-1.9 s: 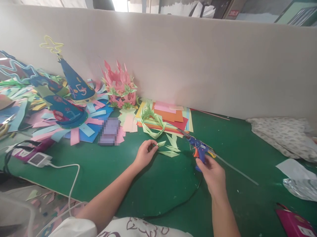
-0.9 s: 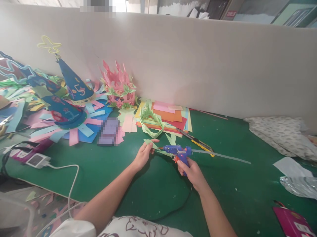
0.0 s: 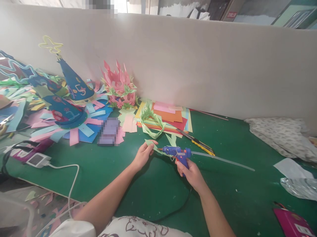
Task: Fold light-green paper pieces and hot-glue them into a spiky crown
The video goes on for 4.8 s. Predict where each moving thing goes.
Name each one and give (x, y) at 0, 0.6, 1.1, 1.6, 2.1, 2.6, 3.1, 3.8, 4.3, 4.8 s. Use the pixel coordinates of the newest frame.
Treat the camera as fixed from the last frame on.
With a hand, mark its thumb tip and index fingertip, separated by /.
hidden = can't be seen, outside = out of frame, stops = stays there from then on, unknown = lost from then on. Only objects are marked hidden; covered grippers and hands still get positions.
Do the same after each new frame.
blue hot glue gun: (178, 153) (178, 153) (179, 154) (179, 154) (180, 154) (179, 155) (194, 150) (192, 152) stops
folded light-green paper spike: (152, 144) (152, 144) (151, 144) (150, 143) (149, 143) (150, 143) (152, 144) (160, 152) (159, 144) (163, 142)
left hand: (154, 143)/(157, 144) (154, 143)/(157, 144) (152, 142)/(155, 143) (151, 142)/(154, 142) (151, 141)/(153, 141) (150, 140)/(153, 141) (153, 142)/(153, 139) (160, 148)/(157, 145) (147, 138)/(150, 139) (144, 135)/(141, 130)
right hand: (177, 161)/(176, 165) (177, 161)/(178, 166) (178, 161)/(179, 167) (178, 162)/(179, 168) (178, 162)/(180, 169) (178, 162)/(178, 166) (190, 155)/(190, 156) (173, 150)/(170, 150) (158, 134)/(158, 138) (159, 131)/(160, 135)

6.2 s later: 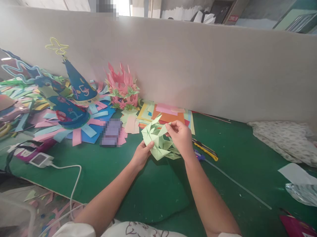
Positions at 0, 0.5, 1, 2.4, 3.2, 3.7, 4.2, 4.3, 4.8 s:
light-green spiky paper crown: (156, 138) (156, 138) (156, 138) (155, 137) (155, 137) (155, 137) (155, 137) (156, 137) (154, 131)
left hand: (154, 142)/(154, 138) (153, 141)/(154, 138) (153, 140)/(154, 138) (153, 140)/(154, 137) (153, 140)/(154, 137) (152, 140)/(154, 137) (151, 139)/(153, 137) (151, 140)/(153, 136) (147, 139)/(139, 133)
right hand: (166, 123)/(168, 128) (163, 126)/(167, 131) (161, 128)/(165, 132) (163, 126)/(164, 130) (162, 126)/(162, 129) (161, 126)/(162, 127) (163, 127)/(163, 125) (170, 128)/(170, 126) (197, 162)/(202, 170)

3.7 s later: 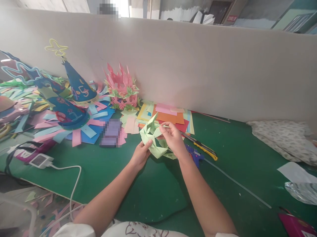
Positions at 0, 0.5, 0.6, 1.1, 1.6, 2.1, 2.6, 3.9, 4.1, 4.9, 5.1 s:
blue hot glue gun: (194, 155) (194, 155) (194, 155) (195, 155) (195, 156) (204, 153) (206, 153) (207, 158) (204, 161) (201, 161) (200, 161)
left hand: (152, 140)/(153, 137) (151, 139)/(153, 137) (151, 140)/(152, 137) (147, 139)/(139, 133) (146, 140)/(142, 134) (171, 170)/(179, 168) (170, 155)/(176, 153) (177, 144)/(176, 147) (175, 142)/(173, 143) (173, 142)/(170, 144) (172, 141)/(169, 143)
right hand: (160, 126)/(161, 127) (162, 127)/(162, 125) (169, 128)/(169, 126) (197, 162)/(201, 170) (192, 161)/(197, 166) (201, 158)/(199, 161) (201, 158)/(200, 159) (201, 164)/(194, 165) (195, 164)/(192, 168) (192, 164)/(193, 173) (192, 164)/(193, 173)

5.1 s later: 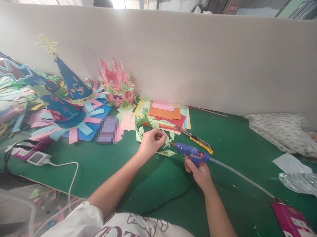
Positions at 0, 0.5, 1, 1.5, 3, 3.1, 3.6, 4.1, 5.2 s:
blue hot glue gun: (194, 155) (193, 155) (191, 153) (196, 149) (188, 149) stops
folded light-green paper spike: (167, 141) (166, 141) (166, 140) (166, 160) (159, 153) (157, 149) (155, 147) (166, 139) (161, 137)
left hand: (167, 136)/(164, 138) (165, 134)/(163, 137) (165, 134)/(162, 136) (165, 155)/(163, 158) (156, 148)/(157, 148) (151, 147)/(152, 149) (147, 146)/(148, 143) (152, 139)/(151, 140) (154, 142)/(153, 140)
right hand: (187, 158)/(188, 166) (186, 158)/(187, 168) (185, 158)/(185, 163) (192, 153)/(194, 159) (158, 146)/(159, 149) (158, 144)/(159, 146) (155, 140)/(157, 142) (168, 130)/(170, 134) (160, 131)/(161, 134)

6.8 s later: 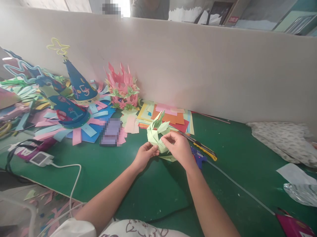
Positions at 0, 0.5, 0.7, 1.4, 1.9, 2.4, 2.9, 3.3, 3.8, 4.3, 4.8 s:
blue hot glue gun: (198, 156) (198, 156) (198, 156) (197, 157) (199, 150) (206, 153) (197, 156) (193, 157) stops
light-green spiky paper crown: (159, 134) (160, 128) (160, 126) (152, 124) stops
folded light-green paper spike: (169, 158) (169, 158) (169, 158) (172, 158) (173, 163) (166, 148) (164, 142) stops
left hand: (158, 146)/(158, 147) (159, 140)/(158, 140) (157, 136)/(153, 132) (162, 159)/(163, 157) (175, 170)/(174, 160) (167, 151)/(167, 151) (168, 142)/(165, 142) (165, 142)/(167, 140) (165, 142)/(168, 141) (164, 141)/(167, 141) (162, 139)/(165, 139)
right hand: (163, 138)/(163, 141) (166, 136)/(163, 134) (174, 138)/(170, 134) (194, 165)/(200, 173) (196, 162)/(200, 163) (197, 162)/(195, 158) (190, 162)/(189, 168) (186, 163)/(184, 168) (186, 163)/(185, 169) (186, 163)/(189, 174) (187, 163)/(189, 175)

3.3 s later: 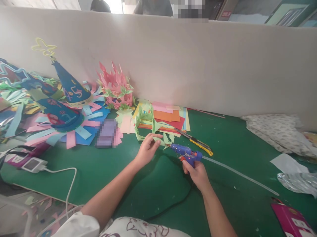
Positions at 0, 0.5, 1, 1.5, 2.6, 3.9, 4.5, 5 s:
folded light-green paper spike: (159, 141) (160, 141) (159, 141) (158, 140) (154, 136) (152, 146) (148, 146) (158, 141)
left hand: (160, 141)/(163, 138) (160, 140)/(164, 139) (159, 139)/(162, 139) (157, 138)/(160, 137) (153, 134)/(154, 130) (141, 141)/(141, 139) (143, 137)/(141, 131) (145, 132)/(143, 128)
right hand: (183, 159)/(181, 165) (182, 160)/(182, 166) (182, 160)/(185, 171) (183, 159)/(186, 171) (186, 157)/(185, 160) (153, 138)/(151, 141) (148, 136)/(145, 139) (157, 129)/(155, 133)

